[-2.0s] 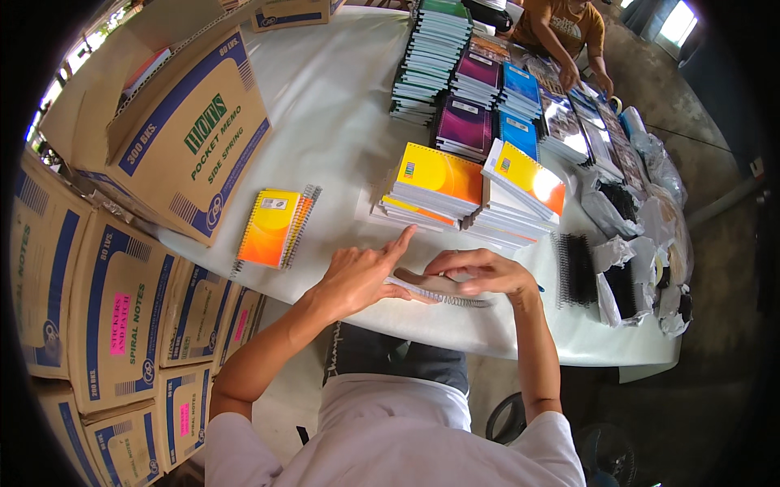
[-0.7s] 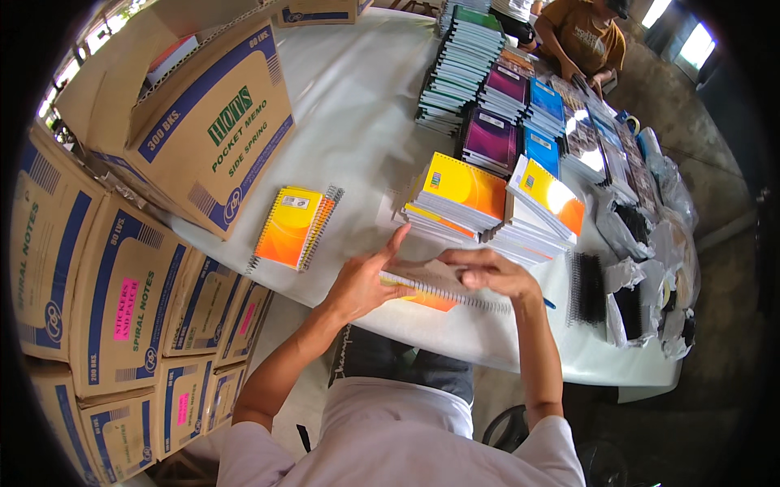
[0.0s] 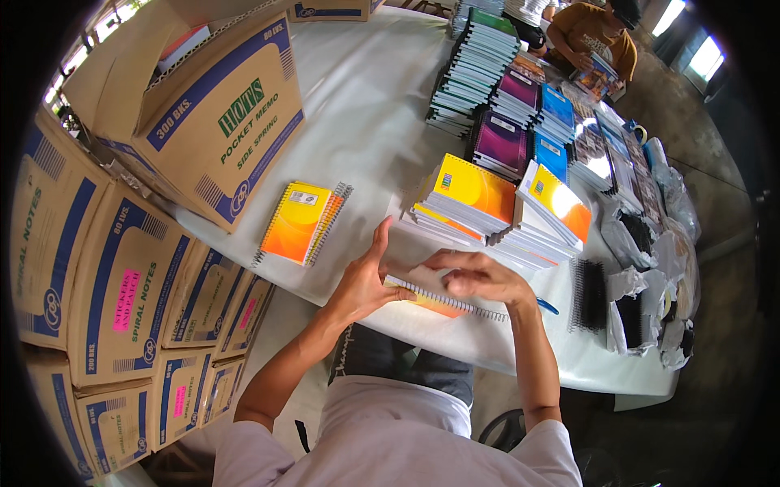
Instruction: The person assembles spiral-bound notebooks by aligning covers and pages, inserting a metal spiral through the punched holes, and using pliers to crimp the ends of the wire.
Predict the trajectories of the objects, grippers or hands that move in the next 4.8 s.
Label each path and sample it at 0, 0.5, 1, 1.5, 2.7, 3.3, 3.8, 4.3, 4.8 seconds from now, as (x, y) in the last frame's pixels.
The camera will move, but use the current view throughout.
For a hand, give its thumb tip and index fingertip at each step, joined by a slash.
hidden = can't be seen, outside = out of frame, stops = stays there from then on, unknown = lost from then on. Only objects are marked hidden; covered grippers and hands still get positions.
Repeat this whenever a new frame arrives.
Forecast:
yellow-orange pocket notebook: (425, 300) (428, 299) (413, 296) (416, 252) (307, 217) stops
yellow-orange pocket notebook: (475, 190) (475, 190) (475, 190) (475, 190) (475, 190) (458, 185) (457, 181) (479, 176) (437, 306)
brown rubber pad: (429, 274) (420, 256) (442, 260) stops
blue-handled pliers: (541, 304) (541, 304) (541, 304) (527, 306) (517, 304) stops
black metal spiral: (446, 300) (443, 297) (447, 296) (421, 259) (326, 226) stops
left hand: (415, 298)/(387, 216) (412, 296)/(392, 229) (403, 297)/(417, 267) (404, 290)/(406, 248) (313, 276)/(315, 225) (357, 264)/(375, 236) (407, 240)/(423, 217) (445, 192)/(437, 162) (415, 309)/(423, 263)
right hand: (443, 291)/(419, 267) (421, 281)/(425, 250) (415, 300)/(411, 284) (521, 316)/(529, 294) (518, 296)/(522, 279) (449, 199)/(433, 187) (449, 196)/(432, 182) (481, 195)/(487, 187) (450, 317)/(459, 306)

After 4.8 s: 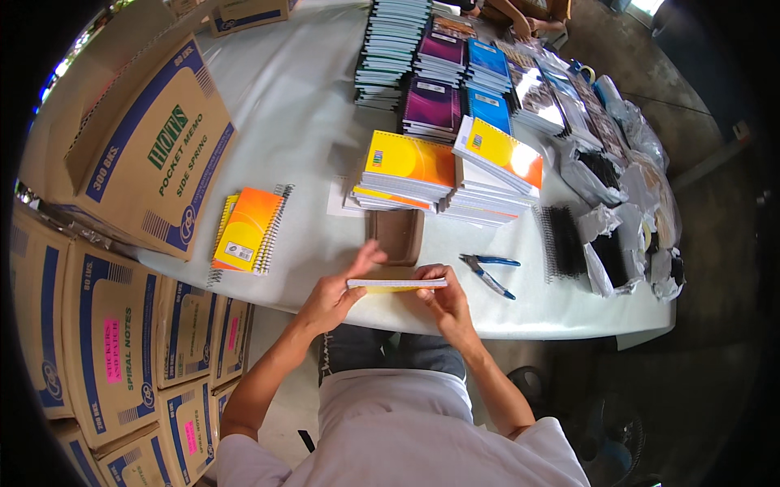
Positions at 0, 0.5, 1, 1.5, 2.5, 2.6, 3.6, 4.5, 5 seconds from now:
yellow-orange pocket notebook: (397, 285) (381, 290) (372, 294) (374, 292) (352, 294) (351, 293) (345, 249) (342, 270) (345, 264)
brown rubber pad: (395, 236) (395, 236) (395, 236) (395, 236) (395, 236) (395, 236) (413, 250) (386, 267) (369, 250)
black metal spiral: hidden (542, 220) (531, 225) (453, 294) (431, 316) (431, 318) (426, 264) (414, 282) (388, 277)
left hand: (375, 293)/(374, 245) (406, 300)/(420, 263) (410, 303)/(410, 261) (409, 301)/(415, 261) (408, 324)/(410, 290) (404, 329)/(406, 295) (366, 270)/(378, 218) (363, 288)/(371, 218) (353, 278)/(349, 202)
right hand: (415, 293)/(423, 280) (531, 229)/(533, 223) (525, 243)/(524, 231) (435, 302)/(429, 290) (421, 311)/(422, 301) (421, 305)/(422, 298) (435, 260)/(414, 245) (403, 276)/(384, 255) (391, 264)/(373, 248)

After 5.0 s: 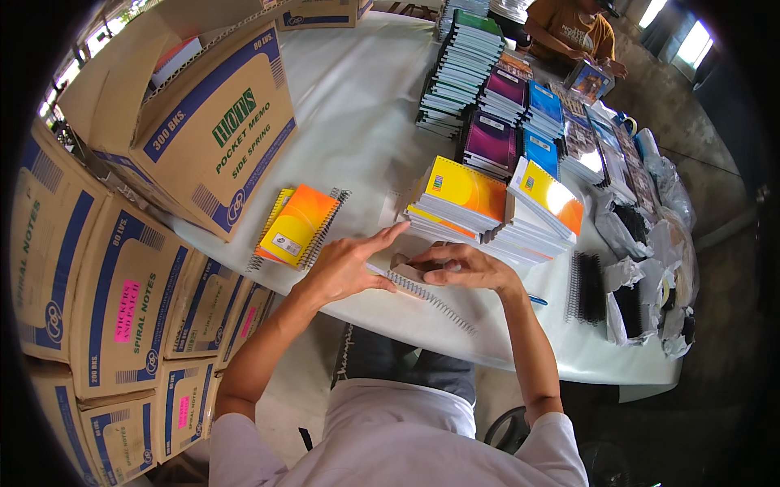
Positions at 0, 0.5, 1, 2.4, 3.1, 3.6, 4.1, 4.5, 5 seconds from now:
yellow-orange pocket notebook: (388, 276) (404, 282) (417, 288) (432, 277) (370, 234) (305, 202) (295, 226) stops
yellow-orange pocket notebook: (466, 190) (466, 190) (466, 190) (466, 190) (466, 190) (466, 190) (466, 190) (450, 190) (449, 184)
brown rubber pad: (417, 268) (418, 265) (423, 259) (472, 282) stops
blue-handled pliers: (534, 301) (534, 301) (534, 301) (442, 330) (519, 299) (523, 306) stops
black metal spiral: (429, 296) (432, 287) (438, 286) (441, 283) (385, 232) (279, 203) (271, 223) stops
left hand: (394, 291)/(404, 219) (401, 287)/(392, 214) (407, 283)/(380, 209) (402, 306)/(422, 267) (349, 255)/(358, 213) (270, 187)/(271, 162) (289, 205)/(293, 183) (312, 207)/(317, 169) (374, 233)/(389, 202)
right hand: (436, 284)/(418, 266) (438, 277)/(421, 261) (436, 272)/(419, 257) (434, 345)/(444, 314) (515, 303)/(522, 290) (337, 234)/(321, 207) (347, 236)/(331, 204) (436, 204)/(425, 188) (438, 196)/(429, 184)

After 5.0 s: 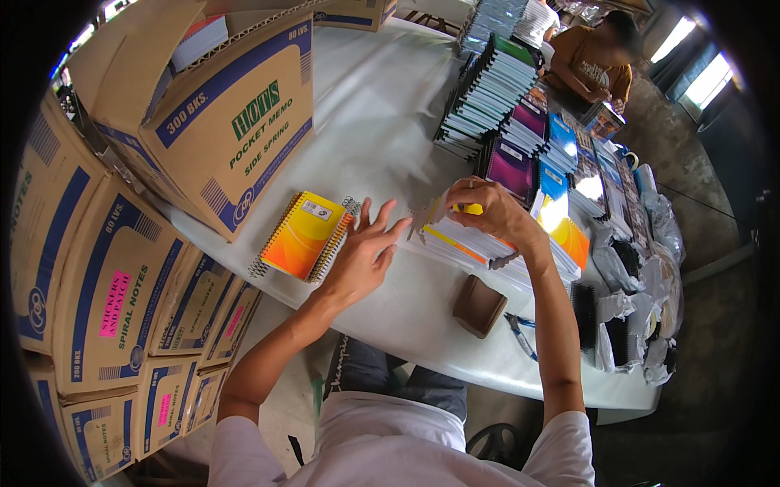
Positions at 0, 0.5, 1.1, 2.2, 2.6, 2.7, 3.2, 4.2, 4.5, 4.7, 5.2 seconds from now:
yellow-orange pocket notebook: (469, 209) (466, 207) (492, 181) (443, 332) (438, 337) (439, 337) (438, 334) (419, 337) (425, 337) (430, 334) (431, 328)
brown rubber pad: (479, 306) (479, 306) (479, 306) (479, 306) (479, 306) (479, 306) (479, 306) (479, 306) (487, 308) (473, 331) (467, 322)
black metal spiral: hidden hidden hidden hidden (568, 295) (571, 298) (490, 349) (475, 361) (487, 360) (472, 358) (470, 342)
left hand: (387, 250)/(406, 220) (407, 244)/(423, 215) (418, 232)/(448, 216) (458, 347)/(478, 310) (448, 348)/(468, 316) (453, 346)/(471, 311) (450, 344)/(472, 312) (444, 365)/(458, 337) (436, 353)/(460, 299) (436, 347)/(459, 291) (433, 338)/(453, 274)
right hand: (455, 220)/(447, 207) (454, 219)/(444, 208) (492, 183)/(486, 166) (492, 342)/(497, 326) (565, 301)/(568, 296) (573, 308)/(576, 297) (477, 347)/(477, 338) (471, 349)/(474, 334) (488, 335)/(482, 306) (493, 354)/(473, 334) (491, 341)/(465, 320)

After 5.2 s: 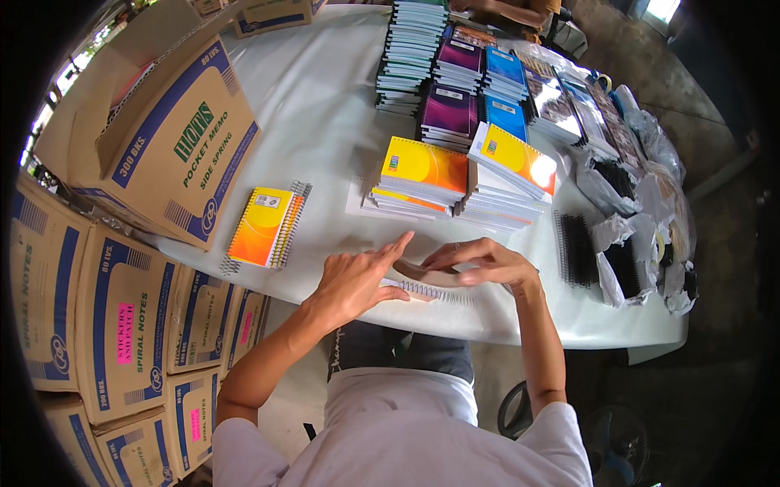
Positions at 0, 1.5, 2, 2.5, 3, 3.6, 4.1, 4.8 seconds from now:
yellow-orange pocket notebook: (390, 286) (395, 277) (381, 247) (385, 250) (341, 228) (262, 216) (259, 224) (259, 224)
yellow-orange pocket notebook: (424, 164) (424, 164) (424, 164) (424, 164) (424, 164) (424, 163) (415, 164) (400, 231)
brown rubber pad: (429, 274) (442, 235) (447, 260) stops
blue-handled pliers: hidden hidden (509, 269) (409, 304) (475, 297) (531, 281) stops
black metal spiral: (439, 295) (397, 261) (391, 253) (399, 253) (360, 235) (283, 219) stops
left hand: (405, 298)/(408, 228) (376, 272)/(376, 238) (377, 280)/(373, 239) (364, 289)/(383, 238) (341, 259)/(341, 213) (289, 260)/(277, 204) (339, 260)/(343, 223) (369, 234)/(382, 198)
right hand: (458, 289)/(432, 273) (445, 261)/(447, 238) (505, 284)/(510, 257) (405, 319)/(404, 291) (462, 290)/(458, 284) (426, 206)/(409, 187) (408, 185)/(389, 170) (419, 243)/(440, 205)

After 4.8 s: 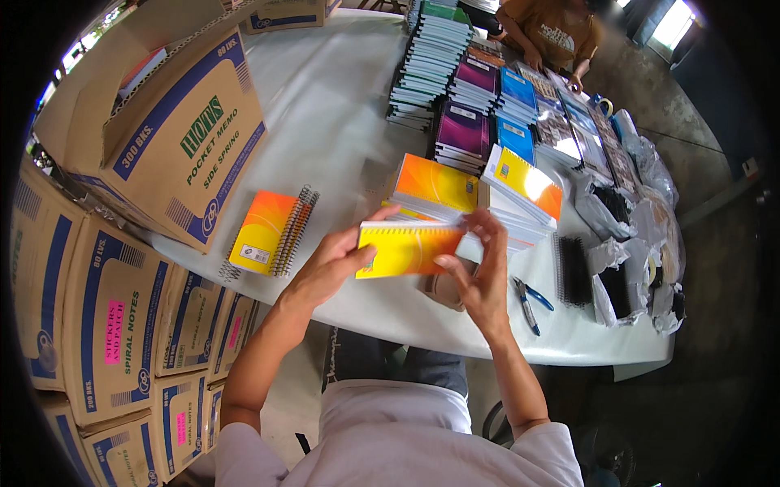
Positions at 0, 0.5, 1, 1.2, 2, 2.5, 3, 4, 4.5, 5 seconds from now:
yellow-orange pocket notebook: (409, 248) (401, 310) (388, 304) (383, 304) (388, 302) (386, 302) (382, 301) (367, 280) (395, 281) (402, 286)
brown rubber pad: (446, 284) (446, 284) (446, 284) (446, 284) (446, 284) (446, 284) (452, 276) (417, 274) (413, 266) (413, 261)
black metal spiral: hidden hidden (564, 251) (558, 254) (460, 308) (469, 315) (455, 321) (429, 301) (421, 283) (417, 282)
left hand: (381, 251)/(394, 214) (410, 309)/(410, 255) (418, 315)/(425, 275) (413, 315)/(420, 278) (420, 312)/(427, 273) (425, 316)/(439, 280) (422, 334)/(439, 292) (391, 297)/(398, 228) (391, 281)/(384, 208) (389, 282)/(362, 214)
right hand: (431, 262)/(454, 226) (406, 320)/(412, 309) (558, 254)/(566, 253) (558, 249)/(567, 252) (451, 313)/(448, 298) (449, 312)/(452, 298) (449, 301)/(455, 275) (429, 285)/(418, 275) (431, 269)/(415, 262) (419, 263)/(402, 259)

